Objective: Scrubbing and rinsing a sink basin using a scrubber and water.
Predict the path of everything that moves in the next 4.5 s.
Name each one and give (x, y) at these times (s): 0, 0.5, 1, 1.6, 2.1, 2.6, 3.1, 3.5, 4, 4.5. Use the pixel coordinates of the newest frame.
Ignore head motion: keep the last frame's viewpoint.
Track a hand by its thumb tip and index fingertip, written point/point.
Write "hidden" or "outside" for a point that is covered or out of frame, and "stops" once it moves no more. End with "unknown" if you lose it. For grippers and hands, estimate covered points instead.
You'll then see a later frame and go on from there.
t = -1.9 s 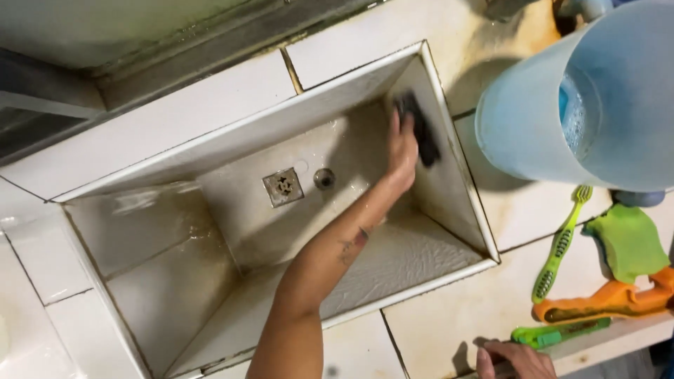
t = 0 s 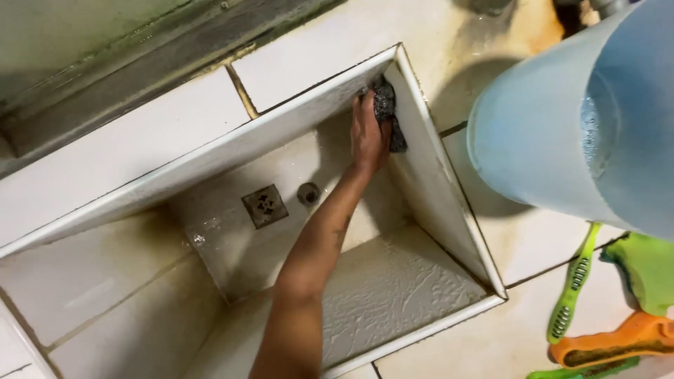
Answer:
steel wool scrubber: (386, 111) (370, 122) (406, 204) (285, 181) (252, 200) outside outside outside outside (274, 150)
left hand: (385, 118)/(368, 90) (364, 110)/(358, 100) (409, 216)/(405, 184) (255, 220)/(271, 169) (277, 260)/(259, 201) (258, 11)/outside (88, 316)/(123, 340) (83, 316)/(95, 255) outside (228, 166)/(236, 152)

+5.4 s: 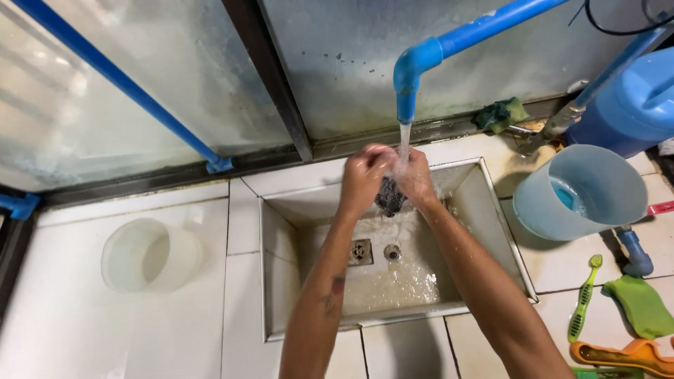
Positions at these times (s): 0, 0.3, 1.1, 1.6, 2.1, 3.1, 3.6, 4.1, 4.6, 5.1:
steel wool scrubber: (390, 196) (408, 177) (390, 184) (416, 172) (395, 195) (399, 176) (398, 187) (421, 176) (401, 200) (417, 178)
left hand: (390, 152)/(393, 153) (396, 164)/(394, 160) (384, 178)/(381, 171) (395, 165)/(397, 161) (376, 172)/(377, 168) (405, 177)/(391, 164) (374, 181)/(390, 186) (417, 165)/(421, 161) (375, 184)/(382, 180) (403, 167)/(374, 182)
right hand: (387, 151)/(388, 164) (427, 144)/(419, 154) (382, 146)/(395, 151) (427, 154)/(418, 150) (385, 164)/(387, 176) (400, 153)/(398, 166) (409, 149)/(404, 168) (415, 165)/(404, 163) (379, 171)/(371, 174) (442, 168)/(415, 172)

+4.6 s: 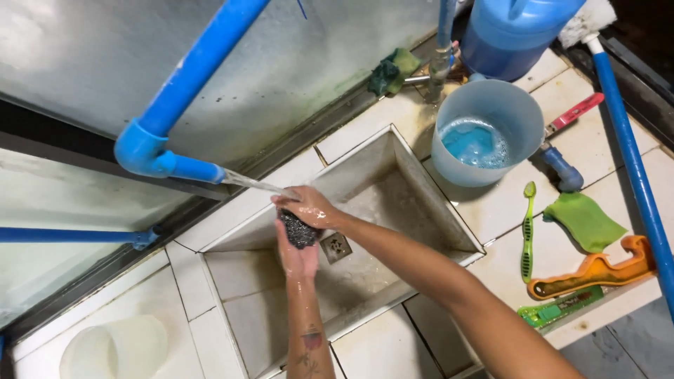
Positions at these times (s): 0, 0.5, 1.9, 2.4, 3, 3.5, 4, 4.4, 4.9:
steel wool scrubber: (299, 227) (305, 199) hidden (279, 217) (386, 74) hidden hidden hidden hidden
translucent white plastic container: (114, 351) (114, 351) (114, 351) (114, 351) (114, 351) (114, 351) (123, 352) (145, 356) (222, 318)
left hand: (277, 216)/(288, 203) (292, 191)/(285, 206) (397, 172)/(405, 160) (267, 219)/(264, 212) (298, 148)/(306, 152) (150, 302)/(109, 306) (157, 353)/(148, 359) (181, 361)/(176, 364) (232, 353)/(229, 347)
right hand: (274, 201)/(275, 203) (340, 167)/(322, 177) (371, 186)/(372, 178) (265, 209)/(265, 204) (320, 132)/(317, 119) (248, 209)/(251, 217) (299, 211)/(300, 207) (268, 207)/(273, 207) (256, 202)/(255, 206)

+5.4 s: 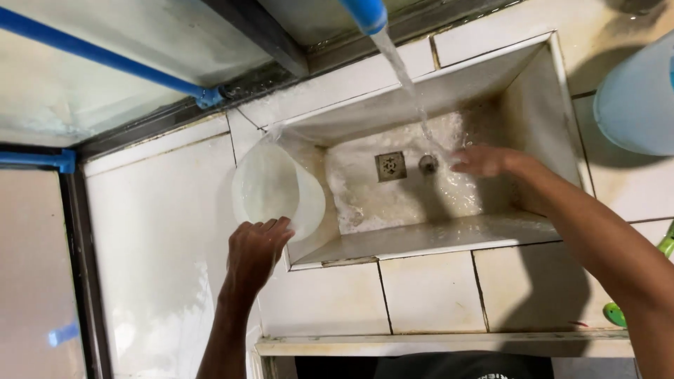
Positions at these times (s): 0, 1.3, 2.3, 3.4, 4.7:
translucent white plastic container: (278, 193) (347, 151) (412, 125) (370, 147) (315, 333)
left hand: (291, 234)/(286, 228) (331, 199)/(339, 189) (365, 172)/(382, 174) (351, 194)/(353, 196) outside
right hand: (449, 159)/(449, 155) (414, 82)/(404, 85) (514, 122)/(525, 112) (454, 251)/(439, 244) (398, 312)/(394, 311)

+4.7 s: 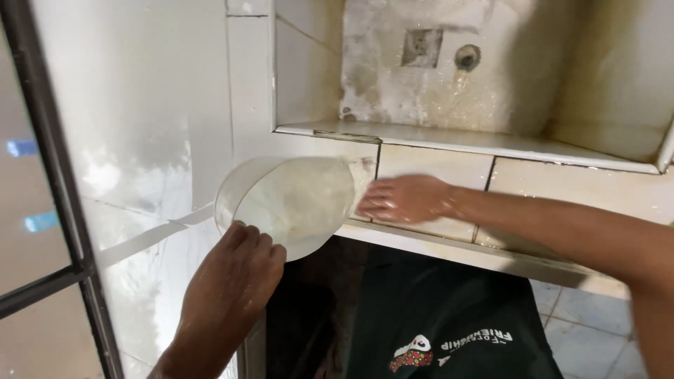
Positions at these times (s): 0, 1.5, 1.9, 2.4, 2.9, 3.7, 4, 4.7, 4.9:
translucent white plastic container: (286, 206) (199, 245) (188, 187) (550, 146) outside outside outside outside outside
square metal drain cover: (421, 47) (421, 47) (421, 47) (421, 47) (421, 47) (421, 47) (421, 47) (418, 38) (417, 35)
left hand: (246, 262)/(258, 280) (206, 274)/(203, 267) (222, 212)/(219, 187) (533, 176)/(527, 135) (295, 7)/(282, 13) (526, 3)/outside outside (422, 49)/(427, 52) (421, 41)/(429, 37)
right hand: (381, 211)/(377, 209) (260, 185)/(243, 164) (274, 91)/(272, 76) (621, 20)/(593, 16) outside outside outside outside outside

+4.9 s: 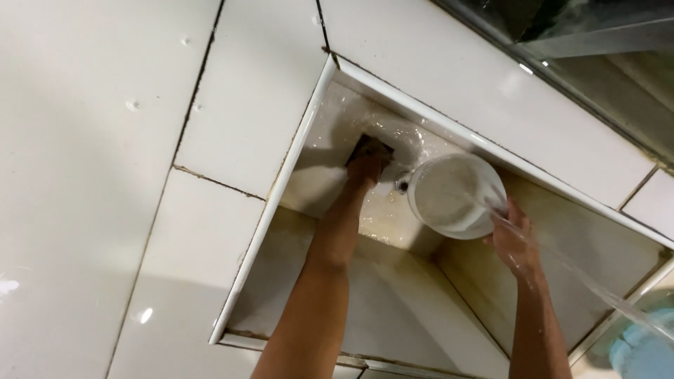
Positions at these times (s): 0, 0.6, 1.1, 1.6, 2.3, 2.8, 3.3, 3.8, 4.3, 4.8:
translucent white plastic container: (457, 196) (469, 243) (461, 275) (468, 292) (465, 274) (449, 257) (455, 270) stops
square metal drain cover: (372, 152) (389, 160) (421, 201) (484, 184) (524, 218) (543, 229) (532, 265) (484, 237) (501, 228) (489, 237)
left hand: (376, 164)/(381, 156) (401, 153)/(394, 149) (418, 188)/(429, 185) (501, 195)/(486, 172) (531, 241)/(516, 204) (552, 253)/(522, 225) (547, 297)/(551, 251) (478, 286)/(492, 253) (447, 283)/(467, 266) (444, 222)/(450, 221)
right hand: (493, 208)/(497, 196) (506, 259)/(506, 241) (494, 275)/(488, 252) (498, 292)/(490, 268) (493, 254)/(480, 240) (462, 236)/(456, 223) (559, 235)/(522, 236) (509, 231)/(500, 236) (524, 234)/(515, 249) (513, 245)/(514, 259)

